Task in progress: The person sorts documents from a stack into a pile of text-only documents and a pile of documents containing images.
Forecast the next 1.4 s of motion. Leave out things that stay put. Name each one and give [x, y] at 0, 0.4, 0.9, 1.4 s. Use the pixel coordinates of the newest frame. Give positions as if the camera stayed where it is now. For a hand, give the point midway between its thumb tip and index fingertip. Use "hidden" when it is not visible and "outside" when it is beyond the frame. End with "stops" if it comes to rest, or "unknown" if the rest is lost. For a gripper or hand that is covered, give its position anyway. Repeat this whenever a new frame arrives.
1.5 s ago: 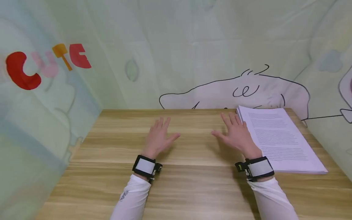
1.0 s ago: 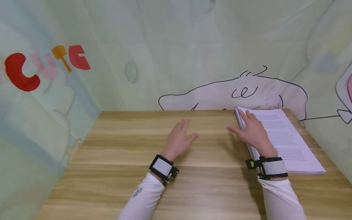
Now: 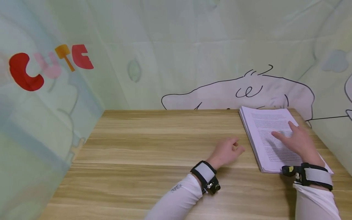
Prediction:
text-only paper sheet: [278, 139] [278, 139] [279, 139] [268, 136]
left hand: [245, 143] [256, 151] [263, 155] unknown
right hand: [285, 127] [291, 133] [293, 133] [279, 129]

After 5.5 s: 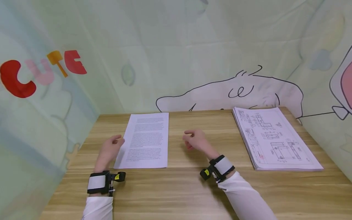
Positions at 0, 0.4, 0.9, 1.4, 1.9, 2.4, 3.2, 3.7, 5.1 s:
technical drawing sheet with red stamp: [272, 137] [272, 137] [272, 137] [272, 137] [272, 137] [272, 137] [271, 136] [263, 134] [221, 115]
left hand: [127, 137] [144, 128] [177, 130] [203, 133] [224, 141] [240, 146] [253, 149] [248, 145] [206, 133]
right hand: [187, 135] [211, 127] [242, 124] [262, 123] [277, 128] [282, 134] [280, 135] [277, 131] [242, 121]

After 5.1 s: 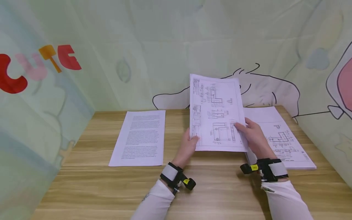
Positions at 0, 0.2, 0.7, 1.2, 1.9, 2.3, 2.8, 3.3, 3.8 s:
technical drawing sheet with red stamp: [217, 114] [211, 115] [201, 126] [200, 134] stops
left hand: [202, 131] [196, 131] [186, 138] [186, 147] [182, 148] [185, 138] [208, 136] [233, 141] [249, 154]
right hand: [239, 120] [235, 120] [224, 129] [221, 137] [224, 138] [232, 129] [251, 120] [270, 125] [277, 134]

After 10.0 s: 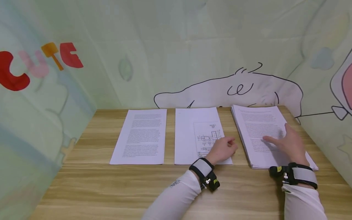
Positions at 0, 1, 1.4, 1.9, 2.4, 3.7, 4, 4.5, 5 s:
text-only paper sheet: [268, 136] [261, 134] [251, 131] [237, 120] [220, 113] [157, 113] [148, 119] [142, 132] [142, 135]
left hand: [240, 141] [247, 144] [236, 139] [222, 131] [202, 126] [139, 131] [129, 136] [125, 144] [123, 146]
right hand: [278, 129] [274, 134] [266, 131] [258, 122] [245, 119] [184, 127] [175, 131] [168, 137] [166, 140]

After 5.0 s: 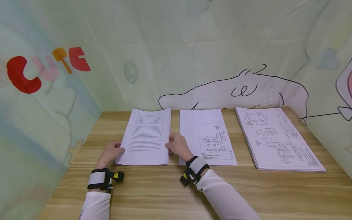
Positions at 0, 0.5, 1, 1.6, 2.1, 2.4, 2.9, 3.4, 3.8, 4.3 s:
left hand: [128, 147] [128, 139] [150, 130] [181, 132] [205, 131] [217, 133] [234, 139] [249, 147] [256, 152] [256, 148]
right hand: [170, 141] [175, 139] [195, 130] [230, 130] [254, 127] [267, 124] [283, 129] [288, 134] [289, 135] [284, 138]

